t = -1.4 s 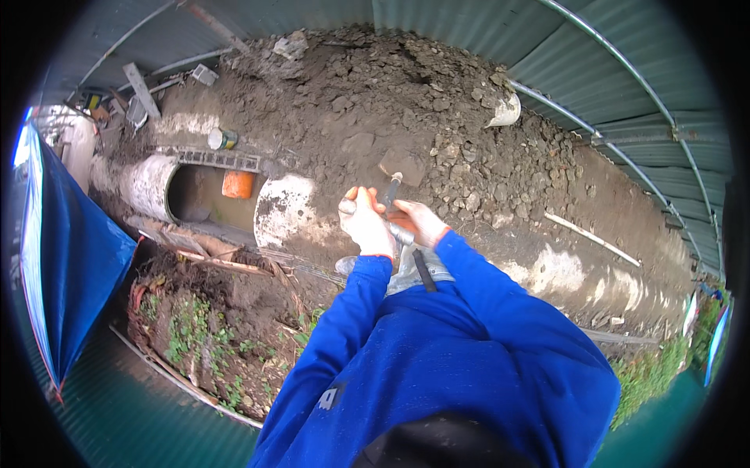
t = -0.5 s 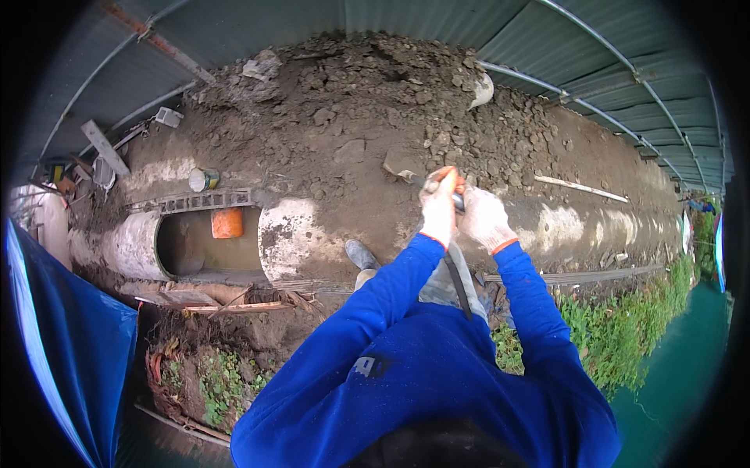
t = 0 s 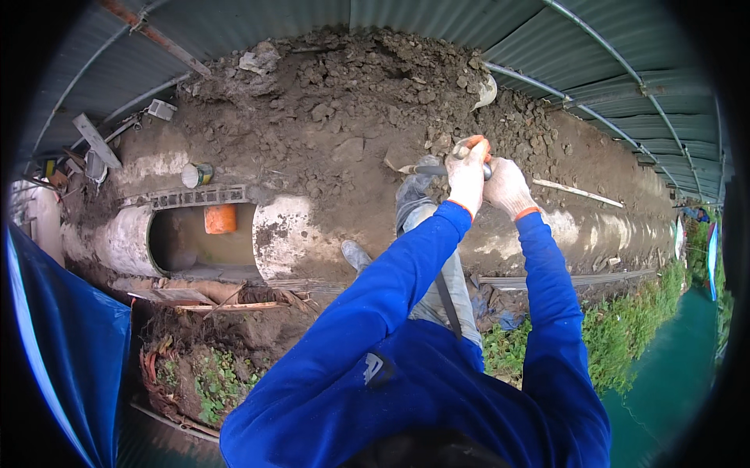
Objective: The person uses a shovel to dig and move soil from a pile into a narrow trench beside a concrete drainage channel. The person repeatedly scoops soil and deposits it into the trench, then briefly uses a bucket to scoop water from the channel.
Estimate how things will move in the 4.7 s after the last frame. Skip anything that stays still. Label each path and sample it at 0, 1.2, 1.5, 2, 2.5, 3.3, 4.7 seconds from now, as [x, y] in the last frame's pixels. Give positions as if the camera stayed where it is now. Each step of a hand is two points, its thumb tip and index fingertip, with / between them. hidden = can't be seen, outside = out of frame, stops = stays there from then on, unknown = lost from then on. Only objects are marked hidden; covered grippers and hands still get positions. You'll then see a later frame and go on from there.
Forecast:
metal shovel with T-handle: [431, 170] [408, 144] [391, 180] [381, 214] [387, 217] [423, 307] [367, 359]
left hand: [484, 143]/[481, 138] [396, 149]/[397, 146] [373, 201]/[371, 196] [350, 266]/[349, 268] [346, 288]/[347, 290] [418, 398]/[417, 397] [477, 397]/[482, 391]
right hand: [476, 178]/[485, 173] [409, 176]/[409, 168] [382, 224]/[386, 208] [394, 199]/[401, 201] [393, 176]/[393, 179] [405, 249]/[411, 253] [342, 350]/[344, 351]

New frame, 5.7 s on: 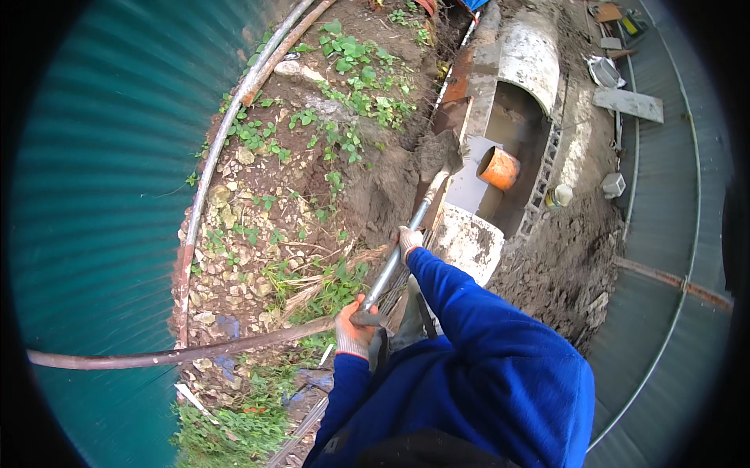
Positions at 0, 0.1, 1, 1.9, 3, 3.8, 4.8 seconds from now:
metal shovel with T-handle: [404, 243] [405, 252] [406, 403] [474, 454] [493, 423] [517, 406] [489, 393]
left hand: [354, 304]/[358, 299] [354, 325]/[355, 318] [384, 437]/[383, 430] [468, 457]/[466, 452] [512, 462]/[508, 456] [542, 410]/[541, 407] [488, 397]/[487, 392]
right hand: [401, 227]/[401, 232] [397, 242]/[396, 248] [415, 367]/[413, 374] [446, 463]/[458, 459] [491, 454]/[497, 454] [533, 422]/[535, 418] [473, 402]/[484, 396]

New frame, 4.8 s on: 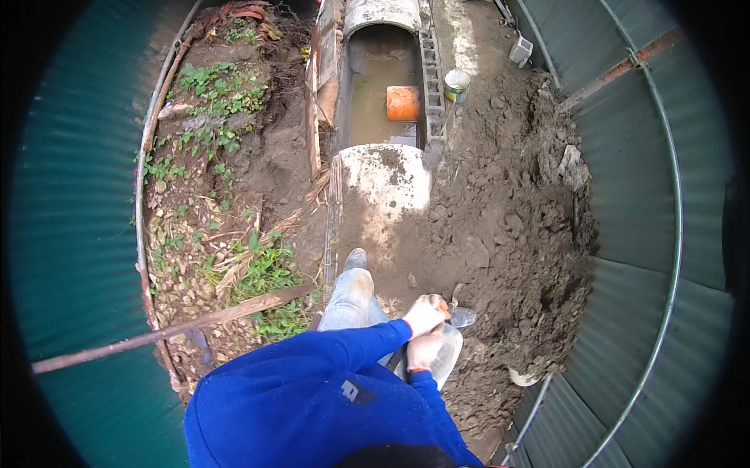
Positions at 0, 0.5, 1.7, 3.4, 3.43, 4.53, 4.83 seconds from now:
metal shovel with T-handle: [446, 310] [414, 308] [402, 294] [294, 345] [290, 345] [255, 175] [263, 164]
left hand: [450, 315]/[447, 311] [393, 309]/[389, 302] [321, 262]/[316, 265] [217, 403]/[220, 404] [215, 406]/[217, 407] [217, 252]/[230, 246] [221, 248]/[230, 245]
right hand: [427, 328]/[440, 316] [375, 316]/[394, 306] [431, 295]/[424, 300] [323, 300]/[322, 306] [315, 298]/[315, 303] [264, 162]/[265, 169] [271, 148]/[275, 151]

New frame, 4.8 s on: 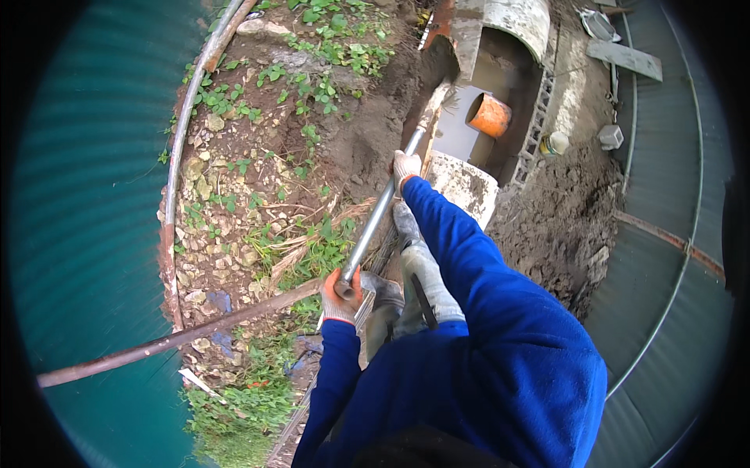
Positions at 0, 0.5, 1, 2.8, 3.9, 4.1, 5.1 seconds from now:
metal shovel with T-handle: [396, 179] [370, 294] [353, 326] [320, 273] [323, 275] [319, 278] [329, 275]
left hand: [332, 269]/[341, 265] [319, 386]/[324, 384] [327, 361]/[324, 356] [236, 307]/[232, 303] [231, 323]/[234, 316] [227, 321]/[227, 318] [241, 332]/[243, 325]
right hand: [397, 150]/[400, 155] [361, 276]/[360, 282] [346, 321]/[348, 320] [412, 221]/[418, 205] [419, 226]/[419, 210] [406, 226]/[410, 211] [409, 228]/[410, 219]

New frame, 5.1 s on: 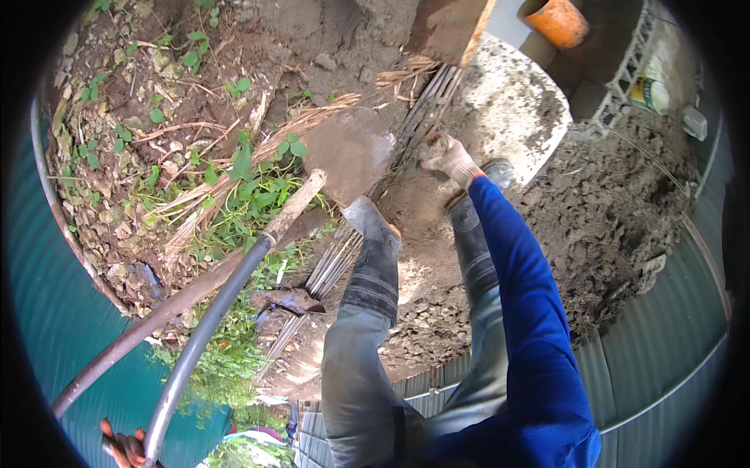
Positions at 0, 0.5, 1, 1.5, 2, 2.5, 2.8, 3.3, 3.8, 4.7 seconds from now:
metal shovel with T-handle: [248, 264] [175, 390] [181, 415] [238, 445] outside outside outside outside outside outside
dark clump of mud: [432, 149] [568, 273] [592, 225] hidden hidden hidden hidden hidden hidden hidden
left hand: [107, 447]/[108, 426] [88, 424]/[83, 393] unknown
right hand: [420, 160]/[424, 142] [619, 262]/[590, 236] [620, 221]/[607, 200] unknown

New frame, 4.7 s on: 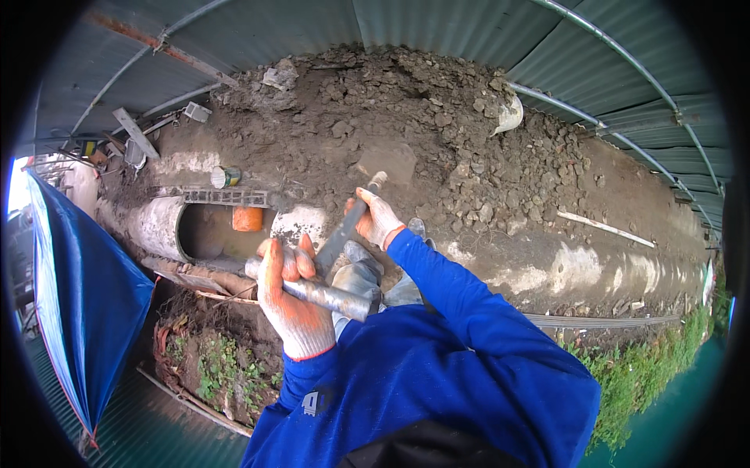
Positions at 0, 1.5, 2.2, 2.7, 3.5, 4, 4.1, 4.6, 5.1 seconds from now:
metal shovel with T-handle: [349, 222] [354, 120] [331, 84] [309, 39] [304, 104] [331, 140] [325, 132] [332, 165] [366, 179]
left hand: [265, 245]/[274, 268] [346, 118]/[342, 118] [348, 33]/[347, 33] [302, 26]/[303, 27] [291, 104]/[295, 103] [312, 186]/[314, 188] [307, 171]/[310, 172] [317, 211]/[316, 212] [334, 248]/[338, 253]
right hand: [360, 191]/[357, 192] [372, 130]/[376, 127] [366, 62]/[375, 53] [320, 38]/[327, 39] [303, 110]/[306, 100] [329, 195]/[319, 174] [322, 183]/[312, 159] [335, 224]/[324, 202] [368, 160]/[376, 165]

